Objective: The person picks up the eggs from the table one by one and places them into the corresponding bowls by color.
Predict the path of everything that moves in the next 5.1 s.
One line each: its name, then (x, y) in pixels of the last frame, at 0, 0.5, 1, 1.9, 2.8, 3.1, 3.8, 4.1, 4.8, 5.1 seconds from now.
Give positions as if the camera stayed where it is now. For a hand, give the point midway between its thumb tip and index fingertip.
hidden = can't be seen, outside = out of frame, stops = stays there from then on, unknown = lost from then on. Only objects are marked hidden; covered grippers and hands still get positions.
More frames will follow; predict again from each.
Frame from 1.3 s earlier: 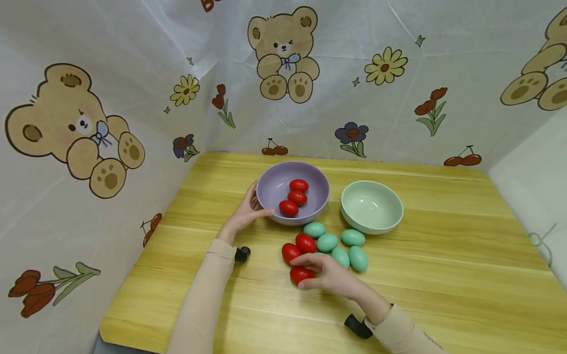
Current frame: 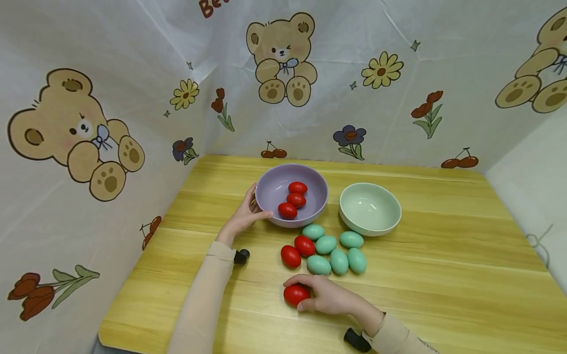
red egg: (297, 295) (297, 288) (300, 272) (306, 217) (300, 196) (298, 199) (295, 200) (294, 204) (292, 211) (292, 211)
right hand: (294, 299) (294, 291) (297, 272) (304, 217) (297, 193) (296, 198) (294, 199) (293, 204) (293, 211) (294, 211)

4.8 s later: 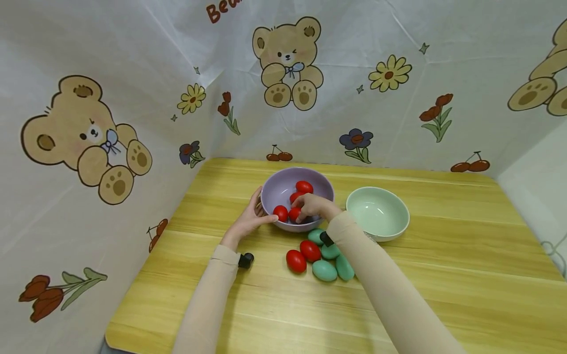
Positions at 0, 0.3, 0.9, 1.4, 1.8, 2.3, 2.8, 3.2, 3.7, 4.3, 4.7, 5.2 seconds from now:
right hand: (298, 215) (299, 215) (299, 213) (299, 212) (302, 211) (307, 213) (309, 235) (294, 252) (288, 258) (288, 263) (286, 267) unknown

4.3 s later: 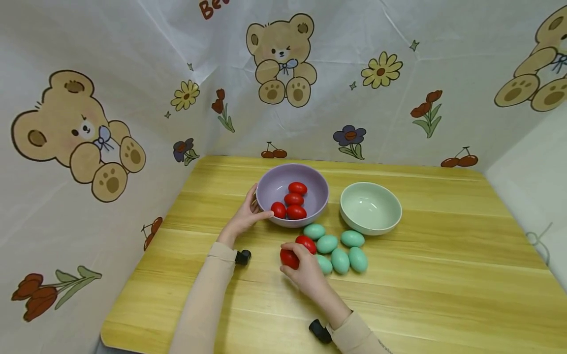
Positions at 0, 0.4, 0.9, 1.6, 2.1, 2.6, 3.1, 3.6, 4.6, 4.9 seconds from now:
red egg: (290, 258) (286, 262) (287, 256) (290, 248) (298, 223) (303, 201) (299, 193) (296, 196) (289, 200) (288, 199)

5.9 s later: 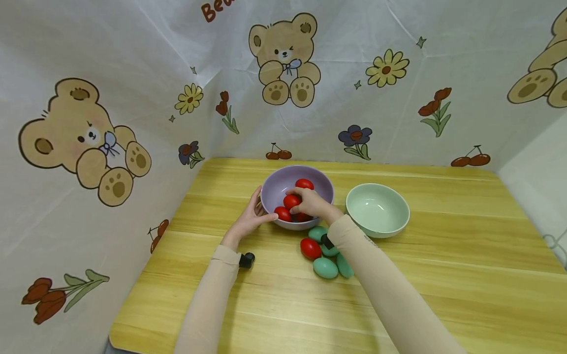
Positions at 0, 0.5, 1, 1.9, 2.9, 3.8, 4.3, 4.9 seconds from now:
right hand: (291, 202) (292, 202) (292, 203) (295, 206) (297, 199) (301, 203) (309, 229) (309, 244)

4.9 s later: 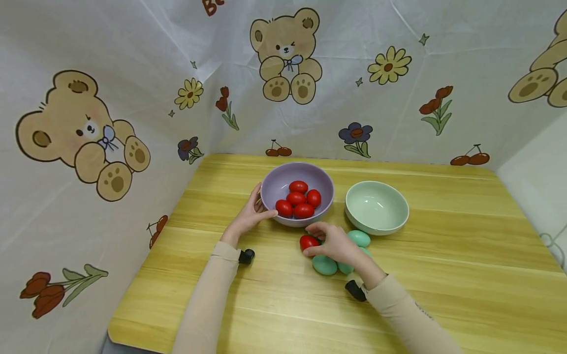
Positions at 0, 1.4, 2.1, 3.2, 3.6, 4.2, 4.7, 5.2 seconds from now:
red egg: (310, 244) (308, 249) (307, 249) (311, 207) (313, 193) (305, 195) stops
right hand: (309, 241) (308, 248) (307, 249) (313, 205) (314, 191) (306, 194) stops

